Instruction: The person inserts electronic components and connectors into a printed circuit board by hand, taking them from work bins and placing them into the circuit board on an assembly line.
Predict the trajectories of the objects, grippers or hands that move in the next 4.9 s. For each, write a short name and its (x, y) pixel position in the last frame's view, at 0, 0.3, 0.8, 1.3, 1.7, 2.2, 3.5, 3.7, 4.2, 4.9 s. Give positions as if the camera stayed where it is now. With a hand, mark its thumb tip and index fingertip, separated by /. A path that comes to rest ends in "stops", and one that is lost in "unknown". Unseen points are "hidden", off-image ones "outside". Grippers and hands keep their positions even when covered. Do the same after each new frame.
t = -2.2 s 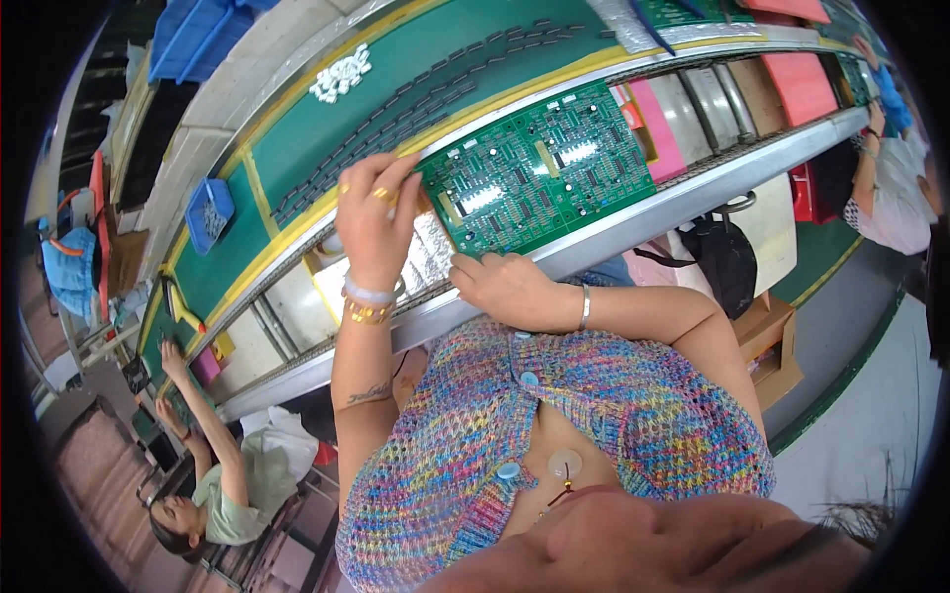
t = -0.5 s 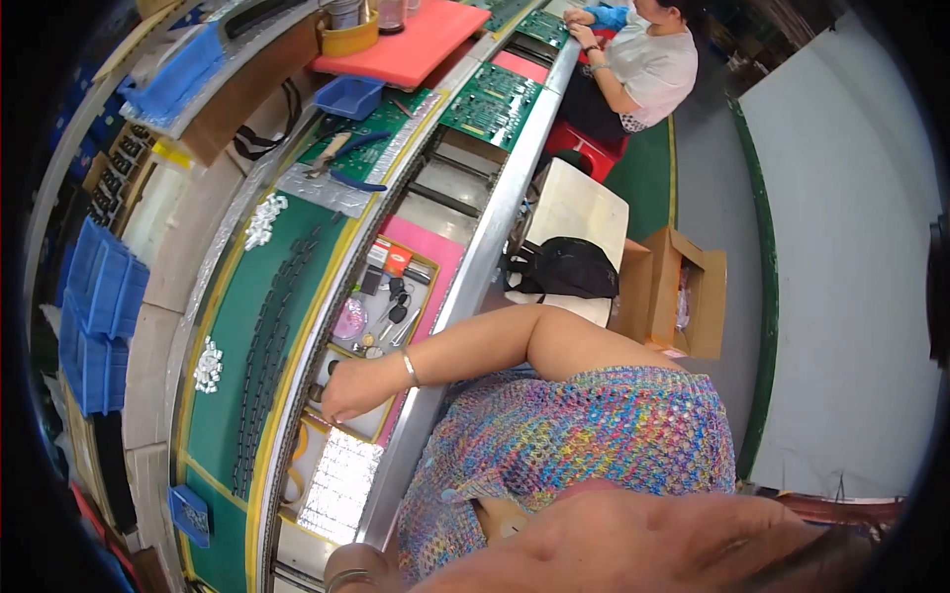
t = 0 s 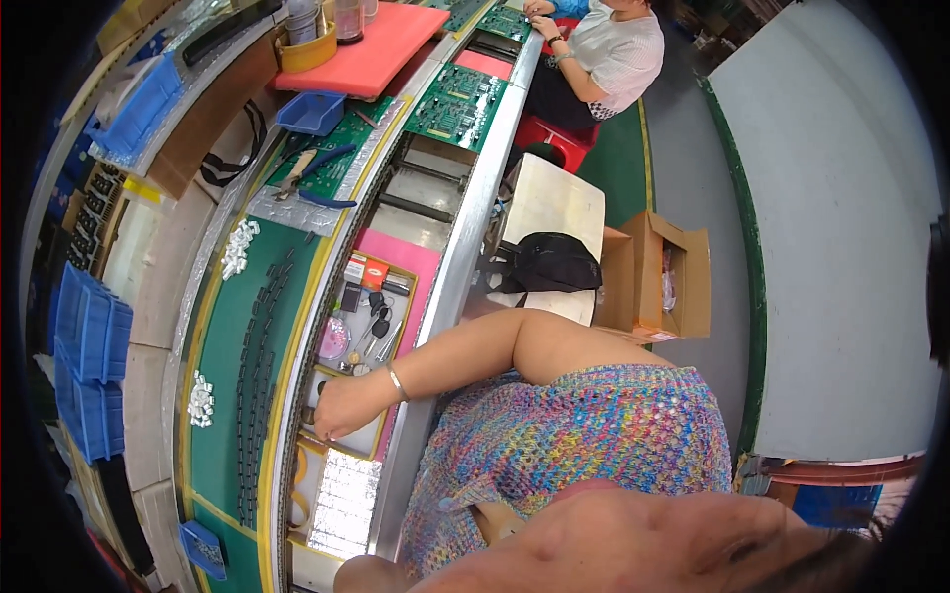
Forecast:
left hand: outside outside (246, 502)/(256, 511) (239, 464)/(235, 455) (250, 489)/(249, 482) (255, 500)/(257, 494) (282, 446)/(307, 439) (270, 439)/(301, 435) (290, 425)/(295, 422) (280, 419)/(304, 425)
right hand: (340, 442)/(336, 436) (343, 438)/(338, 431) (354, 416)/(350, 410) (352, 409)/(346, 409) (355, 411)/(347, 410) (353, 411)/(344, 409) (352, 381)/(347, 371) stops

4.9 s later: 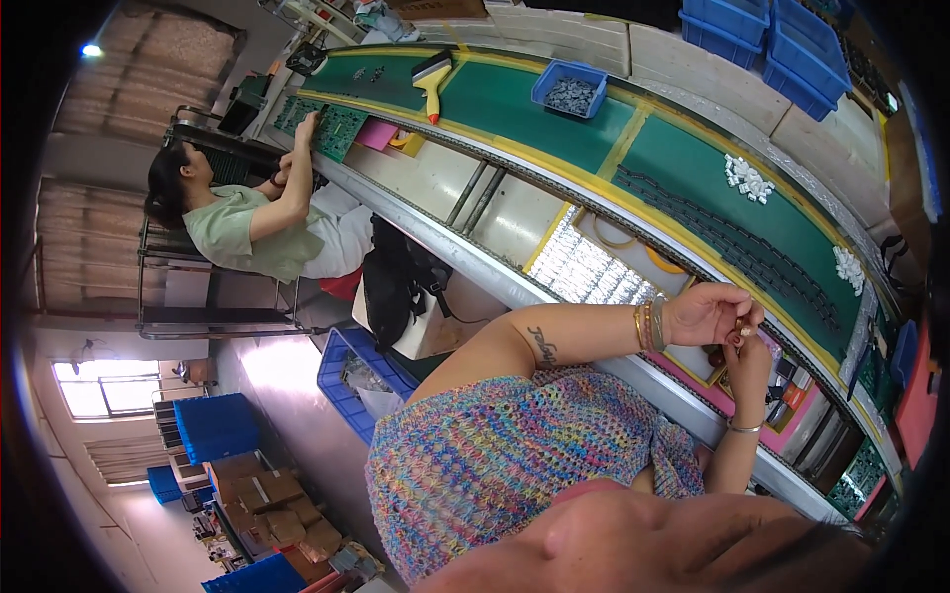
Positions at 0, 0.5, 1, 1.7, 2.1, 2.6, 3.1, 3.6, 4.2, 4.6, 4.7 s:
green printed circuit board: (338, 130) (338, 130) (503, 203) (751, 371) (744, 365) (729, 358) stops
small black IC chip: hidden hidden hidden hidden hidden hidden hidden hidden (768, 264) (764, 349) (754, 370)
left hand: (744, 286)/(736, 313) (669, 216)/(670, 190) (467, 159)/(439, 156) (720, 287)/(721, 275) (742, 270)/(749, 267) (741, 347)/(751, 360) (739, 349)/(750, 364) (739, 348)/(750, 363) (767, 271)/(775, 268) (761, 334)/(772, 342) (746, 367)/(756, 379)
right hand: (726, 341)/(734, 339) (727, 332)/(729, 319) (707, 353)/(712, 339) (732, 414)/(742, 403) (743, 428)/(753, 421) (742, 422)/(753, 416) stops

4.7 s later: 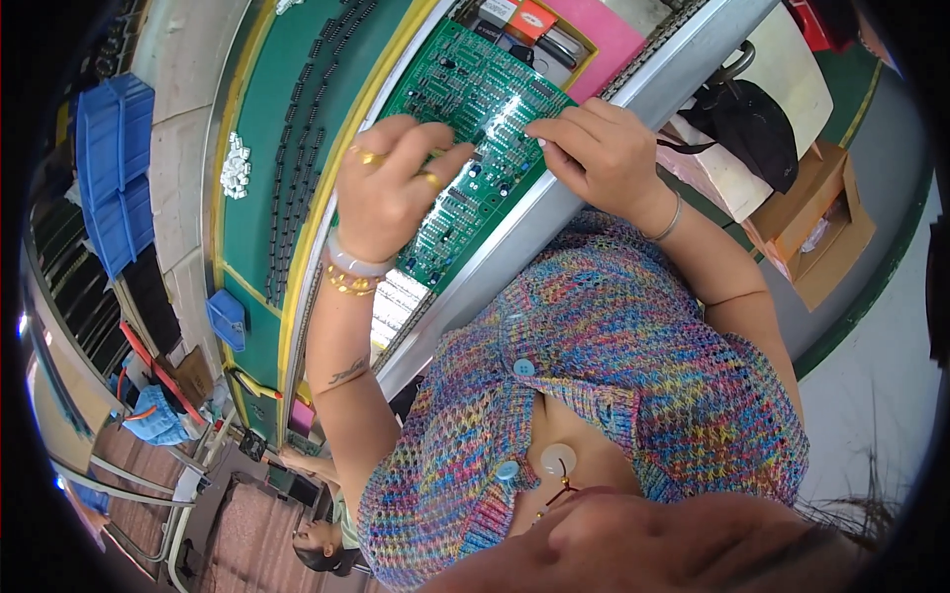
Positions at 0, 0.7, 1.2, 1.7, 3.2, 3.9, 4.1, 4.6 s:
left hand: (439, 165)/(458, 146) (472, 161)/(486, 145) (477, 147)/(488, 139) (462, 161)/(488, 139) (502, 125)/(521, 108) (499, 120)/(524, 103) (502, 122)/(530, 105) (487, 120)/(513, 102)
right hand: (548, 143)/(536, 133) (543, 145)/(534, 135) (542, 144)/(532, 132) (544, 145)/(531, 133) (554, 122)/(563, 86) (551, 122)/(556, 85) stops

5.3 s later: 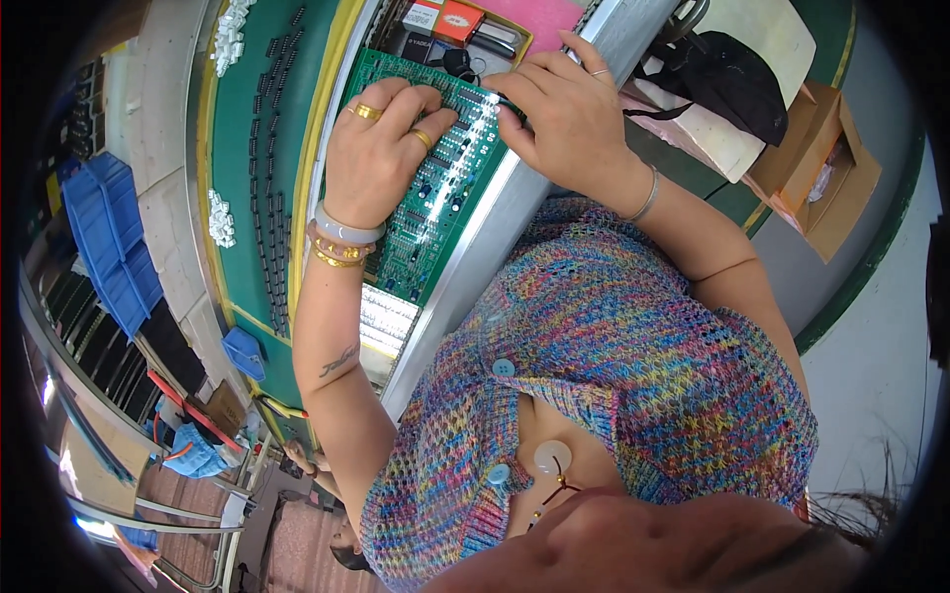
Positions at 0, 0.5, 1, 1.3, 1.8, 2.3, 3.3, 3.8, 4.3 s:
small black IC chip: hidden hidden (266, 125) (376, 98) hidden hidden hidden hidden hidden
left hand: (431, 136)/(449, 112) (360, 131)/(361, 106) (276, 128)/(266, 122) (368, 122)/(379, 101) (404, 110)/(419, 90) (404, 108)/(417, 89) (279, 94)/(269, 93) (352, 289)/(356, 272) (363, 275)/(369, 257)

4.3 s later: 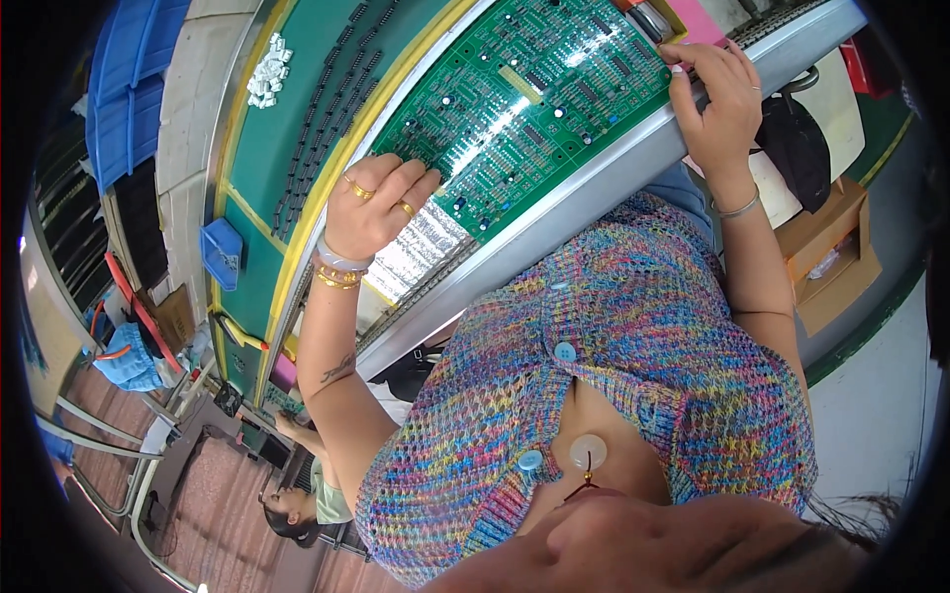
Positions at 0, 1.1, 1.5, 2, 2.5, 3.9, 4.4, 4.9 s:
left hand: (415, 192)/(434, 172) (365, 93)/(357, 84) (449, 190)/(461, 177) (452, 203)/(475, 183) (453, 200)/(478, 180) (444, 121)/(454, 108) (479, 171)/(505, 155) (480, 170)/(505, 152)

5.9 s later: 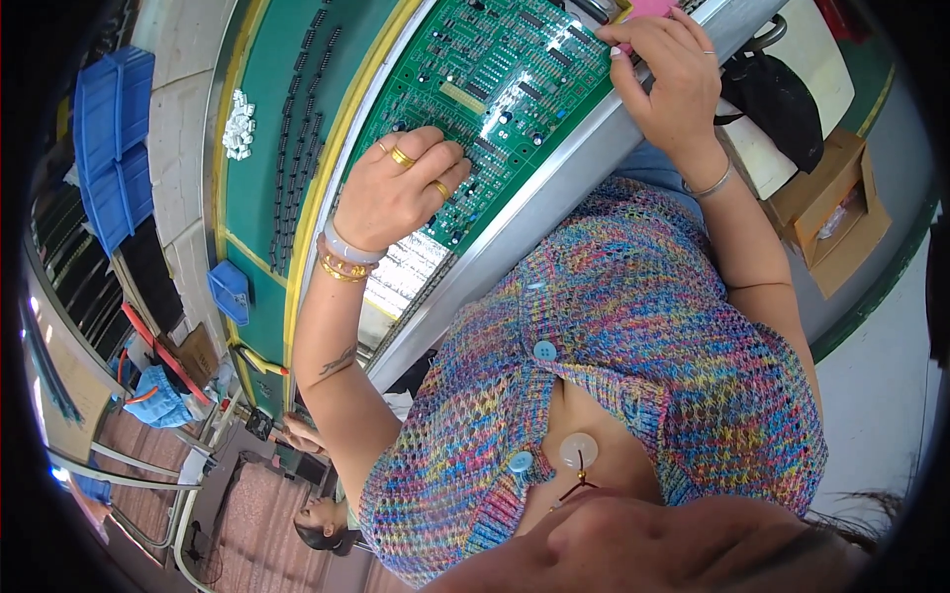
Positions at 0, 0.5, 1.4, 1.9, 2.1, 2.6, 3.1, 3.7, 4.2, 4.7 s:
small black IC chip: hidden hidden hidden hidden hidden hidden (300, 99) (323, 81) hidden hidden
left hand: (448, 179)/(463, 166) (454, 186)/(471, 172) (450, 183)/(473, 168) (444, 185)/(475, 165) (453, 185)/(477, 167) (426, 201)/(458, 166) (311, 95)/(303, 89) (327, 95)/(324, 84) (418, 153)/(441, 130) (423, 155)/(441, 131)

